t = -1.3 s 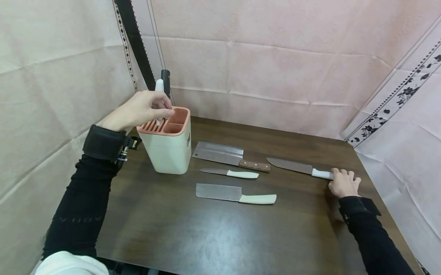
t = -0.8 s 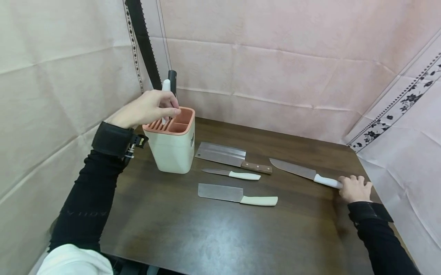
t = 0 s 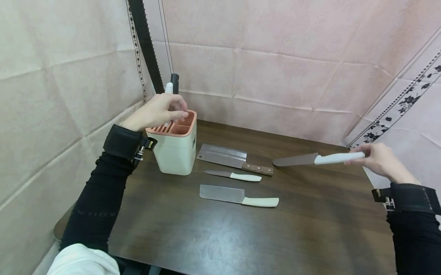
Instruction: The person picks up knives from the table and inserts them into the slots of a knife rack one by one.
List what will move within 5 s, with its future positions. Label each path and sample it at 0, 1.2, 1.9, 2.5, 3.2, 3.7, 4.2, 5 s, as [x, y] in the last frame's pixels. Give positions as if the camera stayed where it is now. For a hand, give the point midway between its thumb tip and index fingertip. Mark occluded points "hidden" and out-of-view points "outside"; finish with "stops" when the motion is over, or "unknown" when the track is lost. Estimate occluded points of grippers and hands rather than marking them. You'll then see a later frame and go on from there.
white-handled chef's knife: [315, 160] [305, 143] [291, 144] [277, 142] [267, 140] [263, 139] [260, 139] [255, 140]
left hand: [184, 115] [211, 129] [217, 129] [223, 131] [229, 132] [232, 134] [235, 136] [243, 138]
right hand: [346, 158] [321, 119] [305, 119] [289, 114] [278, 110] [274, 109] [270, 109] [264, 110]

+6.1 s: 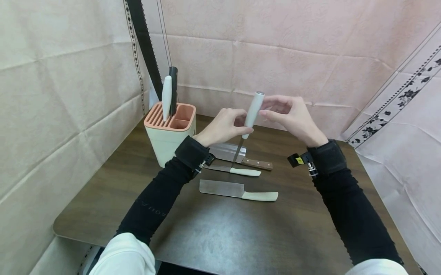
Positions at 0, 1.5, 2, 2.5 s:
white-handled chef's knife: [246, 133] [215, 99] [207, 84] [198, 71]
left hand: [250, 126] [216, 87] [209, 73] [200, 56]
right hand: [261, 108] [265, 118] stops

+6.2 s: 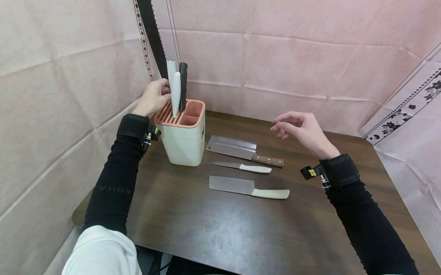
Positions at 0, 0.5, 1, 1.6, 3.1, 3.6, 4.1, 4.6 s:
white-handled chef's knife: hidden [172, 78] [174, 75] [173, 72] [173, 68] stops
wooden-handled cleaver: [245, 151] [245, 151] [245, 151] [245, 151] [259, 137] [260, 128] [266, 128] [264, 130]

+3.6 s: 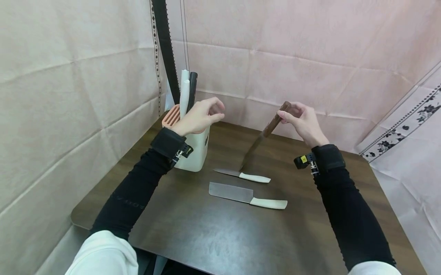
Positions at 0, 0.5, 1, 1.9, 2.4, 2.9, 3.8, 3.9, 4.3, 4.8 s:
wooden-handled cleaver: [263, 136] [268, 136] [267, 138] [260, 140] [256, 137] [254, 136] [233, 124] [231, 123] [228, 112] [225, 101]
left hand: [222, 113] [235, 121] [242, 124] [255, 128] [258, 129] [257, 126] [235, 102] [233, 98] [229, 85] [227, 72]
right hand: [279, 110] [281, 104] [279, 103] [268, 106] [262, 106] [260, 108] [271, 132] [272, 135] [272, 141] [273, 144]

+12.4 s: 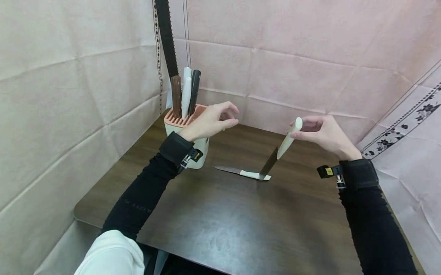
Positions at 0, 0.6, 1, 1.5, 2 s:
cream-handled rectangular-blade knife: hidden [272, 148] [266, 145] [261, 142] [255, 141]

